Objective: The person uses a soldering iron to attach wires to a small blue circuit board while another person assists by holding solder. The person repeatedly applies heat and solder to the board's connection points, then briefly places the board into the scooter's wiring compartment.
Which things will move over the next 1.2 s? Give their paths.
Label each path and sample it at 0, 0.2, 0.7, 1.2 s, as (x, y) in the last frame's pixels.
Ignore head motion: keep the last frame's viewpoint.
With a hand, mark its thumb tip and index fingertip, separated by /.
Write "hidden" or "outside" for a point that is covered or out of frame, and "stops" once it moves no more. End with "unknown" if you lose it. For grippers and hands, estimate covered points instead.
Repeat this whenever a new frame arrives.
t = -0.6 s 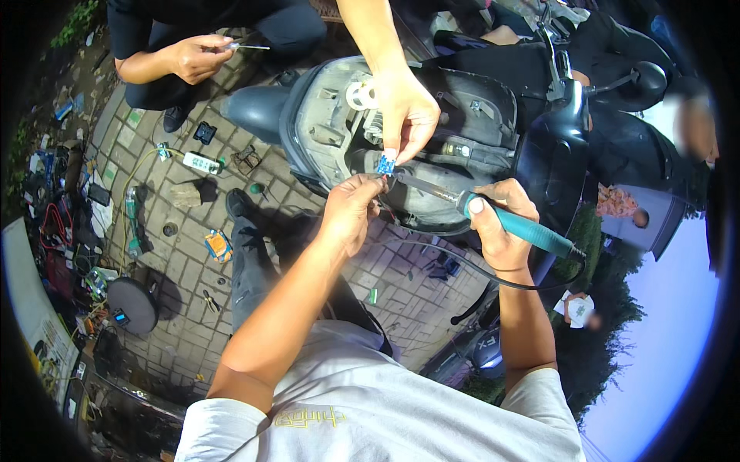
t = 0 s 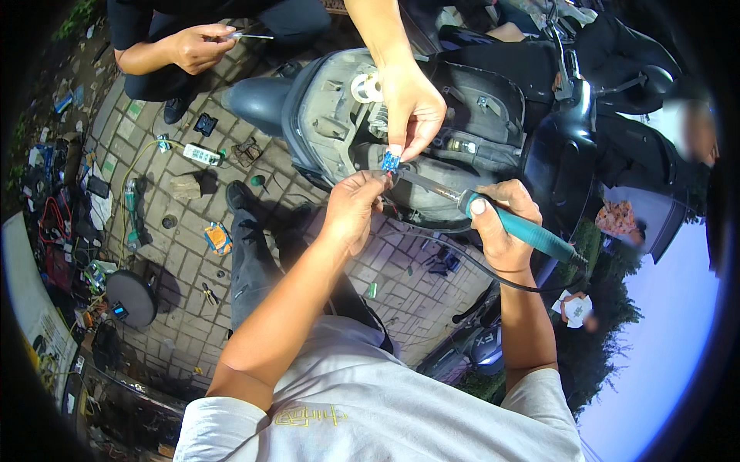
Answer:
teal-handled soldering iron: (499, 216) (499, 216) (480, 236) (476, 243)
right hand: (473, 199)/(481, 196) (474, 201)/(483, 198) (455, 230)/(468, 212) (452, 239)/(465, 218)

